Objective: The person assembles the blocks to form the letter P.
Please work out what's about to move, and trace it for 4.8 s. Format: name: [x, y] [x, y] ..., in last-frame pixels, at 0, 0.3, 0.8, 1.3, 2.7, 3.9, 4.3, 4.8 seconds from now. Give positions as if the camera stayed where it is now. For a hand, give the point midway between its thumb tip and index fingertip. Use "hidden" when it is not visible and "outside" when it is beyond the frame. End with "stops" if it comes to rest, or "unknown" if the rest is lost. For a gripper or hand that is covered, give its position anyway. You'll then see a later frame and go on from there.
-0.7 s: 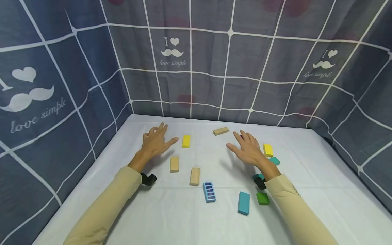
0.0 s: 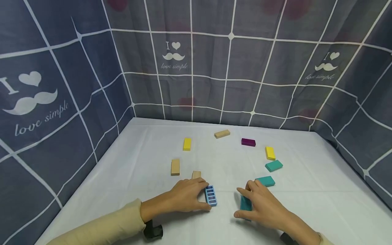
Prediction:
light blue block with window pattern: [211, 196] [211, 196] [210, 195] [216, 185] [223, 185] stops
long teal-blue block: [246, 205] [245, 208] [246, 207] [231, 207] [225, 204] stops
left hand: [209, 198] [207, 199] [207, 198] [214, 188] [220, 184] [220, 184] [207, 168] [194, 176]
right hand: [235, 205] [238, 212] [242, 213] [225, 212] [225, 210] [224, 201] stops

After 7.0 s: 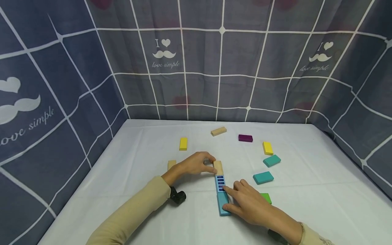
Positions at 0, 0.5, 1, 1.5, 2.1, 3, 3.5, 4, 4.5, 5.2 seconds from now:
plain wooden block: [171, 165] [171, 165] [171, 165] [171, 165] [171, 165] [176, 162] [207, 152] [216, 154] stops
left hand: [216, 168] [215, 168] [215, 167] [187, 154] [167, 167] [174, 165] [205, 154] [214, 154] stops

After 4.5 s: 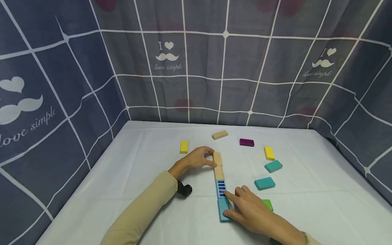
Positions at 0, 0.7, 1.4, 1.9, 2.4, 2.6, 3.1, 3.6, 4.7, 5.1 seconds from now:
yellow block: [184, 147] [184, 147] [184, 147] [184, 147] [185, 147] [186, 147] [187, 147] [211, 142] [215, 146] [215, 146]
left hand: [215, 159] [214, 157] [197, 143] [180, 144] [181, 148] [182, 149] [184, 148] [208, 143] [212, 145] [213, 145]

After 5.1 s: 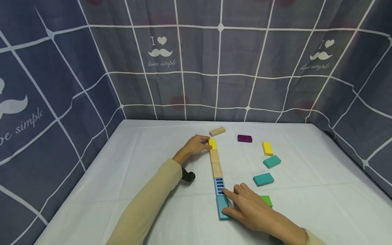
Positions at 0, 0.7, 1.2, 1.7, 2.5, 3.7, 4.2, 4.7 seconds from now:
left hand: [210, 143] [211, 144] [214, 157] stops
right hand: [220, 205] [220, 205] [220, 205] [221, 205] [223, 178] [216, 131] [217, 134] [222, 138]

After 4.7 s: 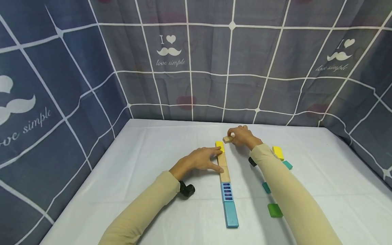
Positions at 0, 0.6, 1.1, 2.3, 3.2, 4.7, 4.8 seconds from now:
purple block: [256, 142] [256, 142] [256, 142] [256, 142] [248, 143] stops
right hand: [230, 140] [229, 143] [228, 142] [254, 140] [249, 143] [268, 144] [272, 146]

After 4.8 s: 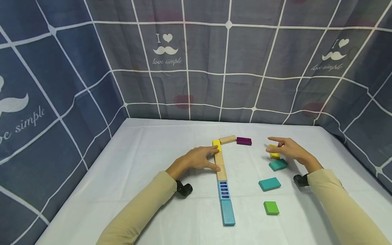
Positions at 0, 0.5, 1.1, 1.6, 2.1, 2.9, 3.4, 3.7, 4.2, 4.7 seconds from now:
yellow block: [274, 152] [274, 151] [273, 152] [262, 147] [257, 146] stops
teal block: [278, 165] [278, 165] [278, 165] [278, 165] [278, 165] [278, 165] [278, 165] [278, 165] [281, 165] [269, 163]
right hand: [268, 145] [273, 153] [272, 153] [261, 148] [255, 147] [256, 148] [258, 147] [269, 153] [279, 167] [269, 166]

